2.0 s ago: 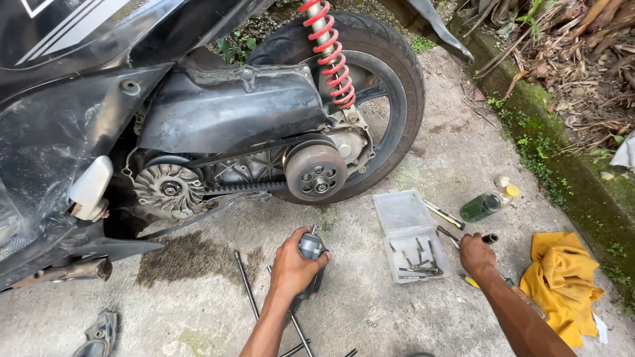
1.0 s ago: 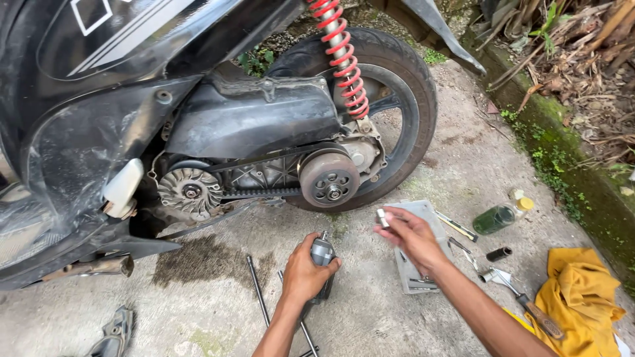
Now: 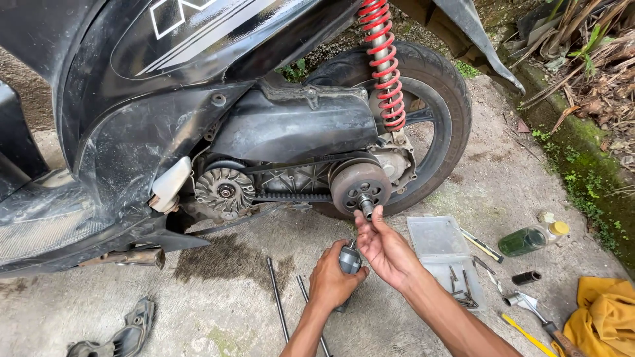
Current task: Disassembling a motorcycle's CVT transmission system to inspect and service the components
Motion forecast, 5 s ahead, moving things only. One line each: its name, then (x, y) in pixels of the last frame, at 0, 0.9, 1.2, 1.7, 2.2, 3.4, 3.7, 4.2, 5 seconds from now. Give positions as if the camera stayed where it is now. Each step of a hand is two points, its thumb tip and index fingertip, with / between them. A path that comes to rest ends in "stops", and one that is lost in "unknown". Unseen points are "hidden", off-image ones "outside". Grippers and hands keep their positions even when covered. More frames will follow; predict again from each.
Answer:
cordless impact wrench: (349, 262) (349, 263) (349, 262) (347, 265) (348, 263) (354, 274) stops
silver socket: (367, 207) (378, 235) (359, 237) (358, 235) (360, 236) (375, 267) (379, 265) (387, 262) (386, 262)
left hand: (364, 274)/(346, 244) (364, 271)/(347, 243) (367, 272)/(346, 243) (367, 271)/(352, 252) (367, 270)/(353, 250) (368, 289)/(344, 269) (369, 288)/(346, 271) (372, 293)/(345, 267) (373, 293)/(345, 264)
right hand: (379, 210)/(357, 212) (372, 244)/(369, 229) (362, 233)/(353, 232) (361, 236)/(350, 237) (362, 240)/(352, 239) (375, 251)/(387, 278) (375, 248)/(388, 272) (385, 269)/(379, 262) (387, 261)/(378, 260)

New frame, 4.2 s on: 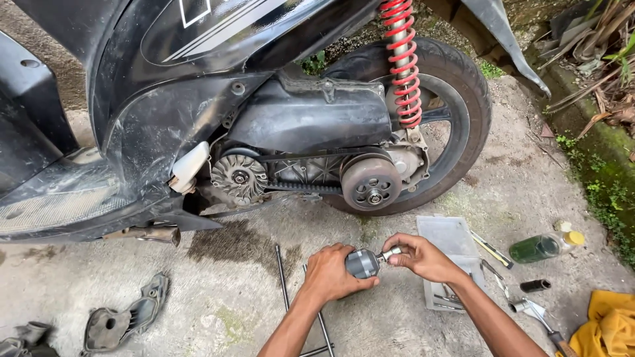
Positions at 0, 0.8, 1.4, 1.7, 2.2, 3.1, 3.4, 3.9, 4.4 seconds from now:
cordless impact wrench: (360, 265) (361, 264) (360, 264) (360, 265) (361, 268) (366, 268) (348, 269) (354, 270) (356, 268)
left hand: (375, 283)/(350, 257) (376, 283)/(350, 253) (376, 282)/(350, 258) (381, 282)/(347, 246) (369, 282)/(350, 251) (375, 283)/(354, 253) (351, 272)/(338, 253) (340, 251)/(346, 258) (342, 253)/(345, 262)
right hand: (390, 261)/(384, 253) (392, 253)/(383, 252) (380, 244)/(389, 263) (375, 253)/(378, 264) (376, 242)/(397, 262) (378, 243)/(390, 256) (376, 250)/(378, 259) (373, 235)/(345, 244) (371, 244)/(360, 252)

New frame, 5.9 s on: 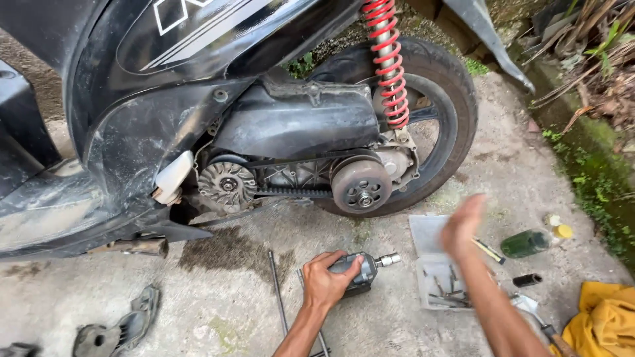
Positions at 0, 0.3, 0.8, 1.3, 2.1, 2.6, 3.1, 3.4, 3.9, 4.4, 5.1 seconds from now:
cordless impact wrench: (356, 271) (357, 271) (356, 271) (350, 275) (357, 292) (359, 290) (363, 294) (369, 279) (362, 295) (368, 293) (367, 302)
silver socket: (391, 259) (393, 259) (389, 260) (395, 258) (365, 245) (363, 244) (319, 237) (332, 241) (329, 252) stops
left hand: (360, 260)/(344, 254) (359, 260)/(345, 254) (355, 258)/(341, 253) (366, 292)/(335, 263) (358, 238)/(371, 245) (356, 236)/(367, 246) (313, 231)/(322, 229) (315, 226)/(330, 233) (325, 232)/(341, 244) (305, 231)/(331, 245) (314, 235)/(337, 258)
right hand: (486, 199)/(476, 192) (429, 207)/(424, 189) (404, 210)/(378, 216) (397, 248)/(388, 254) (360, 230)/(364, 238) (345, 326)/(365, 281) (353, 295)/(354, 286) (346, 297)/(346, 288) (360, 292)/(353, 271) (360, 303)/(366, 299) (363, 303)/(365, 302)

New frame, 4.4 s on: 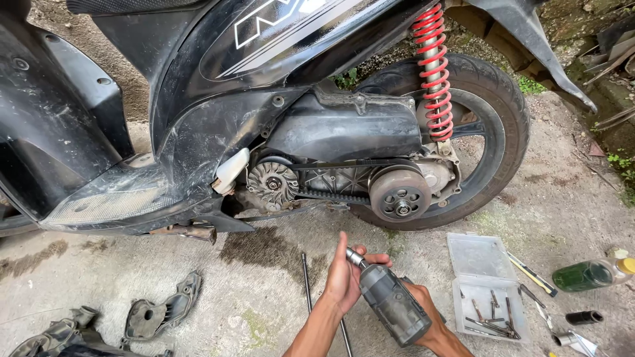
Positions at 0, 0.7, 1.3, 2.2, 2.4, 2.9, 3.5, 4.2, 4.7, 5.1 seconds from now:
cordless impact wrench: (394, 303) (391, 313) (394, 309) (440, 277) (431, 291) (437, 274) (437, 270) (420, 255) stops
silver socket: (354, 257) (356, 262) (359, 267) (409, 231) (404, 240) (409, 227) (418, 221) (408, 208) stops
left hand: (336, 234)/(360, 251) (345, 240)/(365, 264) (356, 247)/(363, 273) (400, 226)/(426, 229) (399, 233)/(426, 232) (402, 221)/(428, 223) (391, 174)/(408, 189) (385, 162)/(402, 186) (392, 165)/(401, 189) (390, 172)/(408, 185)
right hand: (385, 312)/(391, 309) (388, 314)/(389, 312) (389, 313)/(390, 307) (414, 284)/(416, 277) (421, 287)/(423, 278) (413, 290)/(416, 276) (413, 273)/(410, 279) (398, 262)/(409, 253) (404, 256)/(416, 248) (401, 259)/(409, 252)

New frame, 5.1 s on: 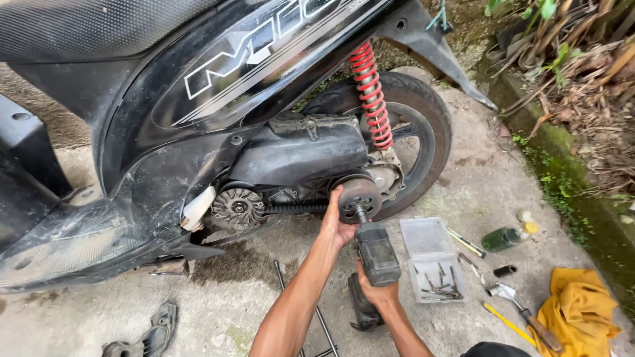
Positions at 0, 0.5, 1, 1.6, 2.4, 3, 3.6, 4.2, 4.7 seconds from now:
cordless impact wrench: (377, 255) (377, 257) (377, 260) (393, 260) (400, 260) (399, 262) (406, 262) (406, 262) (417, 263)
silver socket: (361, 214) (361, 216) (362, 217) (378, 220) (385, 219) (385, 221) (393, 221) (393, 220) (403, 220)
left hand: (339, 188)/(356, 195) (345, 179)/(351, 200) (353, 213)/(369, 218) (353, 211)/(364, 218) (361, 214)/(372, 219) (347, 212)/(370, 218) (347, 210)/(366, 218) (356, 209)/(371, 217) (354, 213)/(367, 217)
right hand: (360, 263)/(365, 255) (373, 274)/(375, 272) (376, 272)/(380, 269) (378, 273)/(383, 268) (381, 270)/(388, 262) (382, 272)/(390, 264) (387, 272)/(395, 265) (387, 272)/(397, 264) (396, 271)/(404, 262)

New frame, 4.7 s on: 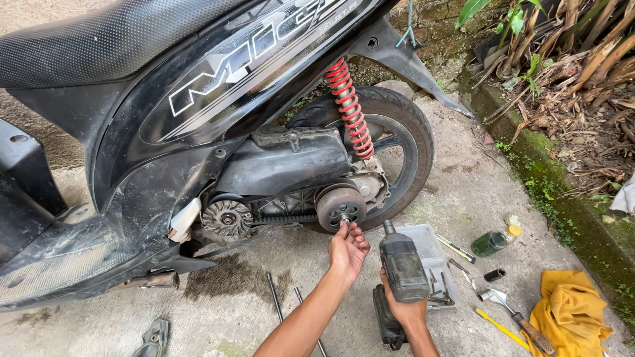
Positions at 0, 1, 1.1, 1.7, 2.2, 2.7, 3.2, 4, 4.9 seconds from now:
cordless impact wrench: (403, 268) (459, 285) (460, 286) (495, 299) (343, 291) (320, 295) (320, 304) stops
silver socket: (388, 226) (448, 234) (449, 235) (490, 247) (334, 249) (309, 255) (309, 264) hidden (311, 268)
metal shaft spacer: hidden (343, 218) (343, 218) (343, 218) (343, 218) (343, 218) (342, 226) (422, 270) hidden
left hand: (340, 221)/(352, 225) (337, 221)/(350, 221) (338, 221)/(351, 222) (417, 276)/(392, 257) (347, 262)/(348, 266) (323, 266)/(325, 267) (324, 276)/(326, 277) (318, 239)/(310, 239) (323, 220)/(314, 208)
right hand: (383, 277)/(391, 268) (432, 284)/(434, 282) (432, 285)/(435, 282) (465, 301)/(470, 290) (335, 287)/(345, 271) (360, 280)/(354, 257) (334, 230)/(347, 219) (418, 274)/(417, 264) (345, 216)/(352, 193)

